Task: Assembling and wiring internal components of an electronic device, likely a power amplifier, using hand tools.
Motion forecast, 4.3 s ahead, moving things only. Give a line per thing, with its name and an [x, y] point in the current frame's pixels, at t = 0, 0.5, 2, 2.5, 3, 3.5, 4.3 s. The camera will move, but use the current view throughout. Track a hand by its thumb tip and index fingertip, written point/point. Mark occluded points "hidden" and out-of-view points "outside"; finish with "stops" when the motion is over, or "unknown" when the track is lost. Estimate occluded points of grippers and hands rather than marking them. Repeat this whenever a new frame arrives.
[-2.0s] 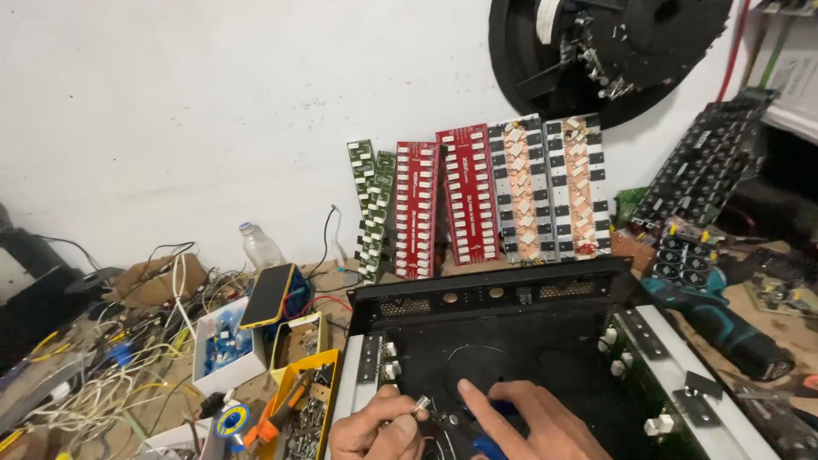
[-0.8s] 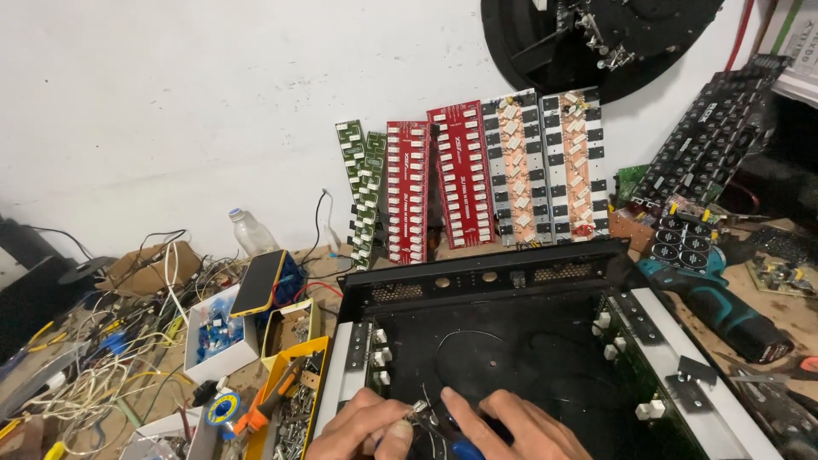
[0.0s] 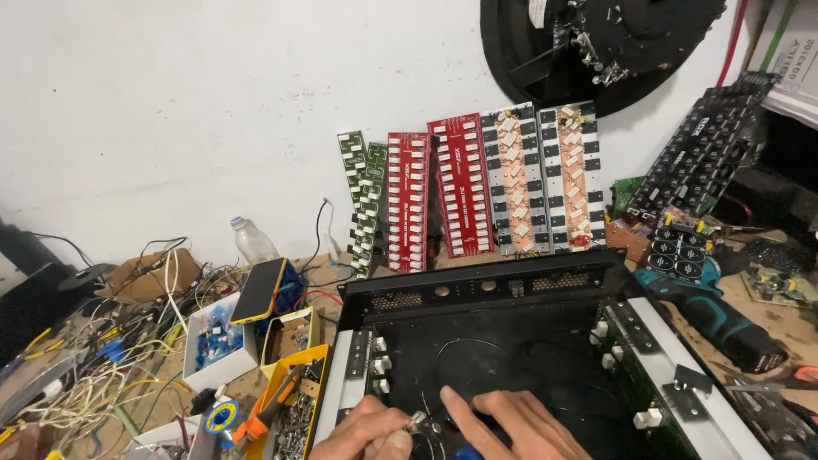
white wire with metal terminal: [417, 422] [424, 424] [429, 433] [427, 425] [428, 425] [429, 433] [427, 425]
left hand: [408, 436]/[418, 413] [414, 435]/[420, 418] [420, 437]/[430, 425] [417, 434]/[426, 416] [420, 430]/[428, 420] [420, 439]/[427, 418] [427, 442]/[428, 427]
right hand: outside/[443, 389] outside/[448, 386] outside/[455, 401] outside/[453, 394] outside/[453, 391] outside/[458, 407] outside/[455, 409]

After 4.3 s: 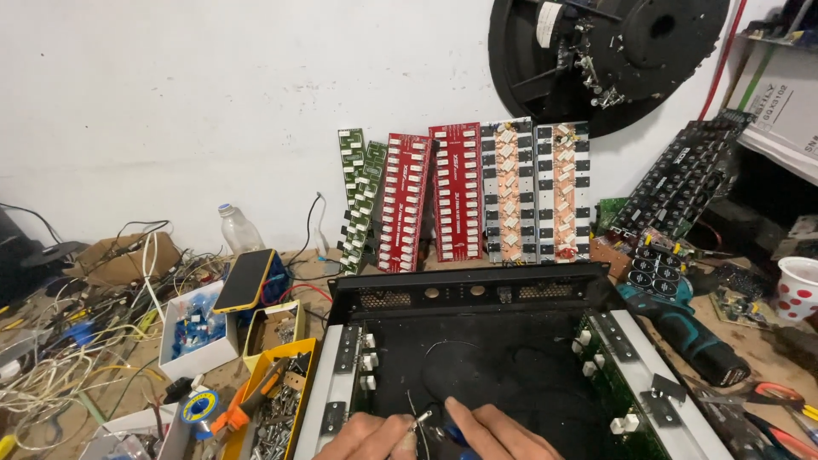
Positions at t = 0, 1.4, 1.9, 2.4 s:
white wire with metal terminal: [421, 420] [427, 436] stops
left hand: [421, 437]/[421, 423] [423, 456]/outside [415, 451]/[428, 423] [417, 442]/[428, 429]
right hand: outside/[447, 407] outside/[454, 434] outside/[452, 420] outside/[458, 427]

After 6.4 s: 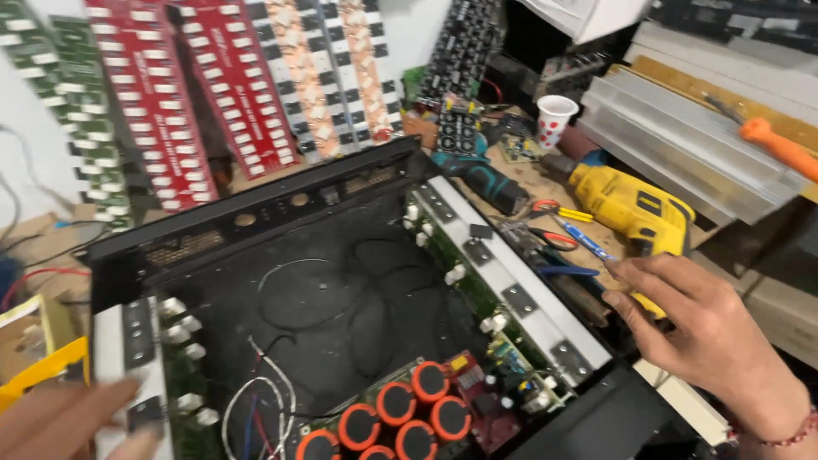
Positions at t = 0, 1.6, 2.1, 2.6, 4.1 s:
orange-and-black scissors: [537, 222] [537, 222] [537, 222] [554, 221] [352, 381]
right hand: [614, 303]/[613, 274] [697, 275]/[680, 263] [599, 232]/[578, 225] [556, 236]/[541, 223] [362, 451]/[349, 365]

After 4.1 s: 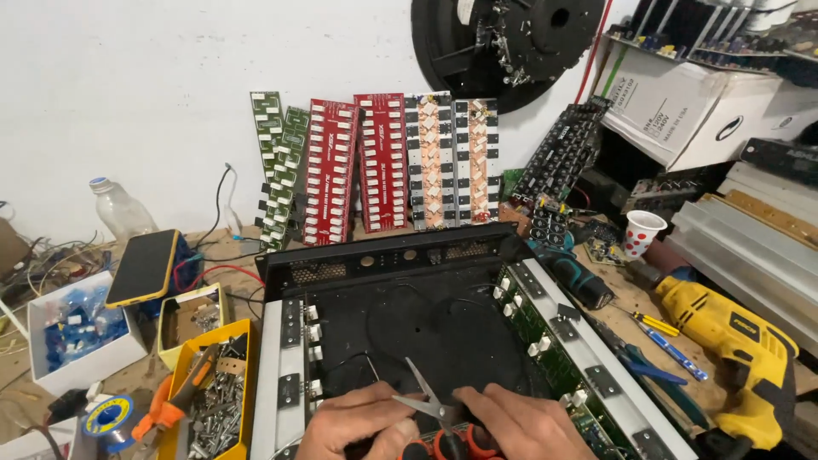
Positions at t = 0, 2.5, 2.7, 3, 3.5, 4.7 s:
left hand: [410, 419]/[428, 399] [400, 400]/[408, 403] [416, 404]/[423, 407] [392, 404]/[406, 417] [400, 411]/[408, 436] [412, 393]/[425, 375]
right hand: outside/[451, 392] [465, 454]/[457, 395] [465, 454]/[460, 397] [460, 450]/[455, 387] [460, 457]/[450, 385] [468, 448]/[460, 362]

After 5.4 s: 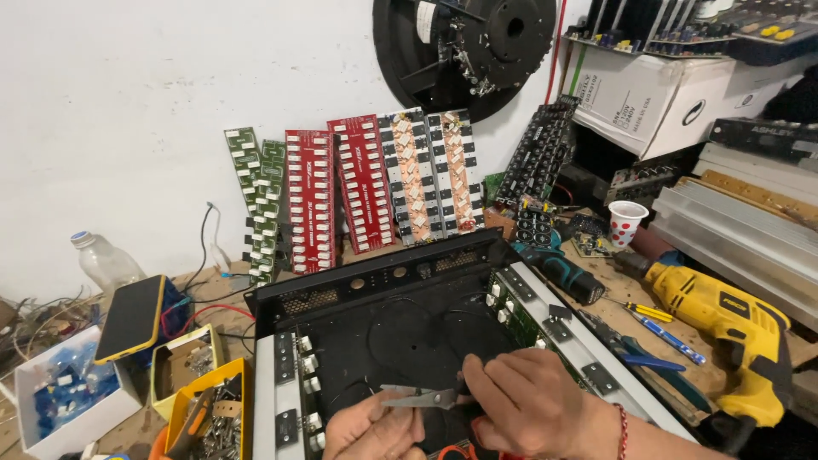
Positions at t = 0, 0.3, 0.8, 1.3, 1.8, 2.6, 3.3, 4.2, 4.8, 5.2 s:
orange-and-black scissors: [442, 399] [457, 417] [614, 277] [459, 354] [461, 362] stops
thin black wire: [419, 406] [431, 406] [396, 412] [410, 404] [409, 398] [422, 406] [422, 407] [433, 393] [501, 359] [499, 356]
left hand: [403, 413]/[421, 389] [416, 404]/[434, 379] [389, 407]/[410, 423] [399, 411]/[414, 402] [409, 410]/[393, 440] [405, 410]/[413, 407] [404, 405]/[412, 407] [382, 420]/[391, 421] outside/[194, 415] [25, 410]/[46, 402]
right hand: [467, 416]/[462, 368] [470, 458]/[445, 429] [594, 300]/[638, 285] [487, 365]/[490, 377] [426, 408]/[405, 386] [441, 413]/[427, 399] [425, 396]/[429, 422] [453, 383]/[438, 359] [505, 343]/[489, 348] [497, 341]/[482, 341]

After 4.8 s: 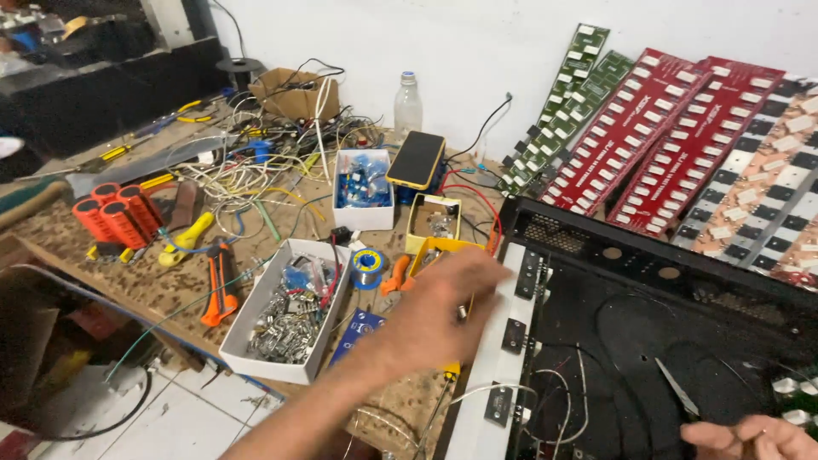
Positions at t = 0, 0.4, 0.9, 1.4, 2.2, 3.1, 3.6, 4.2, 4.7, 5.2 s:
thin black wire: [729, 442] [750, 444] [759, 438] [725, 431] [708, 439] [695, 440] [693, 441] [682, 442] outside outside
small blue connector sleeve: hidden hidden hidden hidden hidden hidden [383, 208] [558, 280] [664, 441] [672, 450]
left hand: [493, 303]/[517, 280] [353, 186]/[361, 188] [372, 216]/[363, 221] [375, 213]/[377, 214] [371, 200]/[378, 188] [386, 222]/[401, 216] [378, 208]/[386, 206] [542, 281]/[560, 272] [648, 425]/[668, 423] [656, 432]/[680, 432]
right hand: [752, 433]/[718, 420] [760, 428]/[738, 413] [788, 434]/[745, 406] [743, 430]/[702, 402] [717, 448]/[687, 417] [706, 450]/[679, 415] [705, 451]/[678, 416] outside/[679, 446] outside outside

